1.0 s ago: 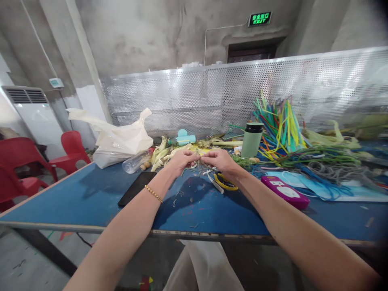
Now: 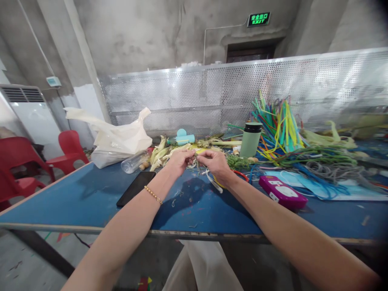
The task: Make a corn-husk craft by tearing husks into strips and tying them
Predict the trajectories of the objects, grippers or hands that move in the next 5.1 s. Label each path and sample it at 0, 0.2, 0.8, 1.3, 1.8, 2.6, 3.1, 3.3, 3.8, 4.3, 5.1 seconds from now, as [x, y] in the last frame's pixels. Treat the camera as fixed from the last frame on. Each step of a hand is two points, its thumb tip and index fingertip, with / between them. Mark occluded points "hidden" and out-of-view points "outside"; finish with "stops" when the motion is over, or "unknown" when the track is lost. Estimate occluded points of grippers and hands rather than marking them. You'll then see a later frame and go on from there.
left hand: [199, 152]/[193, 156] [200, 150]/[195, 157] [197, 151]/[193, 155] [198, 152]/[193, 158] [199, 157]/[193, 163] [201, 160]/[198, 163] [200, 159]/[198, 161] [201, 160]/[198, 162] [201, 160]/[198, 162] [198, 161]/[198, 160] [202, 160]/[199, 162]

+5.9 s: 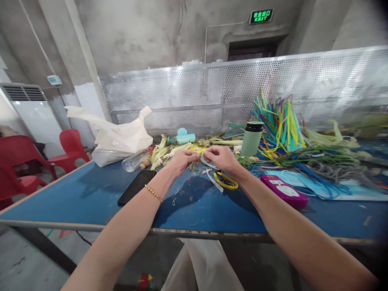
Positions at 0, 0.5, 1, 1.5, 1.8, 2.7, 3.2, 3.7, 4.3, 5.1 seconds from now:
small tied corn-husk piece: [202, 158] [202, 159] [202, 159] [203, 159] [204, 160] [200, 160] [198, 159] [198, 158] [208, 155] [210, 153]
left hand: [203, 157]/[201, 158] [205, 159]/[202, 158] [207, 160]/[203, 160] [206, 161]/[199, 163] [208, 165]/[200, 165] [203, 154]/[198, 158] [202, 154]/[196, 157] [199, 152]/[191, 155] [191, 151]/[188, 153] [176, 159]/[174, 159]
right hand: [203, 153]/[204, 158] [204, 156]/[204, 160] [205, 155]/[206, 159] [204, 156]/[207, 161] [203, 159]/[208, 163] [201, 159]/[206, 164] [197, 160]/[203, 163] [199, 152]/[203, 161] [207, 152]/[214, 157] [210, 151]/[218, 157]

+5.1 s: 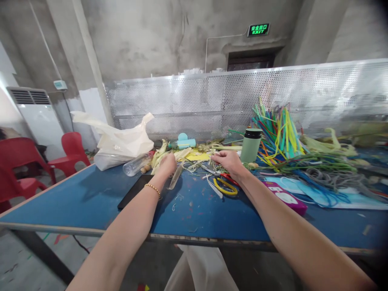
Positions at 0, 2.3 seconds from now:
left hand: [176, 164]/[175, 164] [201, 166]/[198, 164]

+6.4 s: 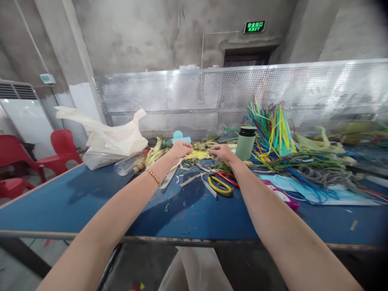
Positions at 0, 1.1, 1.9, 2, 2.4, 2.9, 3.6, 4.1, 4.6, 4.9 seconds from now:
small tied corn-husk piece: [209, 151] [197, 152] hidden hidden hidden hidden hidden hidden hidden hidden
right hand: [209, 154]/[209, 155] [199, 151]/[201, 151] [222, 166]/[218, 162] [223, 167]/[219, 162] [208, 158]/[207, 157] [193, 158]/[195, 157] [200, 154]/[199, 154] [213, 154]/[215, 159] [218, 156]/[218, 156] [213, 154]/[214, 155]

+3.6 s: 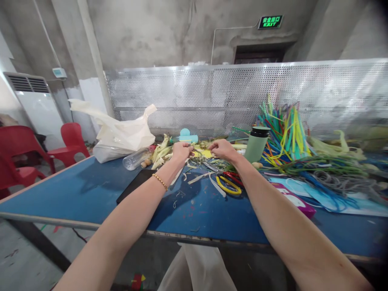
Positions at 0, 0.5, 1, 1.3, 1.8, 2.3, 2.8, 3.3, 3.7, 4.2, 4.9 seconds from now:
long pale corn-husk strip: [177, 175] [177, 175] [177, 175] [177, 175] [177, 175] [177, 175] [177, 175] [176, 175] [183, 154] [189, 158] [192, 167]
left hand: [196, 150]/[195, 150] [198, 152]/[199, 151] [197, 151]/[197, 149] [197, 149]/[196, 147] [185, 144]/[185, 142] [172, 168]/[176, 167] [173, 153]/[174, 149] [181, 154]/[179, 156] [181, 148]/[181, 150] [198, 139]/[194, 144] [195, 147]/[193, 149]
right hand: [208, 153]/[207, 153] [221, 153]/[223, 158] [226, 156]/[226, 156] [221, 154]/[222, 154] [220, 159]/[221, 158] [211, 147]/[213, 150] [188, 163]/[186, 166] [177, 176]/[174, 179] [184, 156]/[183, 156] [196, 139]/[196, 145] [197, 145]/[198, 147]

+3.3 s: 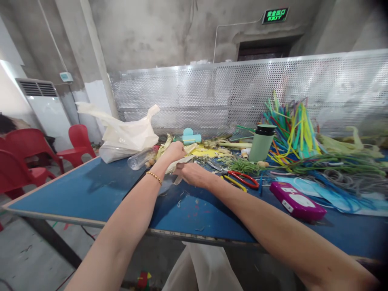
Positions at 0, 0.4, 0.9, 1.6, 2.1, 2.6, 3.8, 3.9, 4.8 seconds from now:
long pale corn-husk strip: [180, 175] [187, 154] [193, 158] [196, 167] [195, 164] [196, 163] [198, 163] [198, 162] [201, 154]
left hand: [185, 154]/[183, 155] [185, 147]/[185, 149] [202, 139]/[198, 143] [199, 147]/[197, 149] [199, 147]/[197, 149] [200, 147]/[197, 150] [197, 151]/[194, 150] [199, 149]/[195, 149] [200, 142]/[197, 143]
right hand: [181, 176]/[178, 178] [188, 156]/[187, 155] [200, 139]/[200, 145] [200, 145]/[201, 147] [200, 147]/[201, 150] [201, 149]/[202, 151] [200, 149]/[201, 151] [200, 148]/[201, 150] [201, 145]/[203, 147]

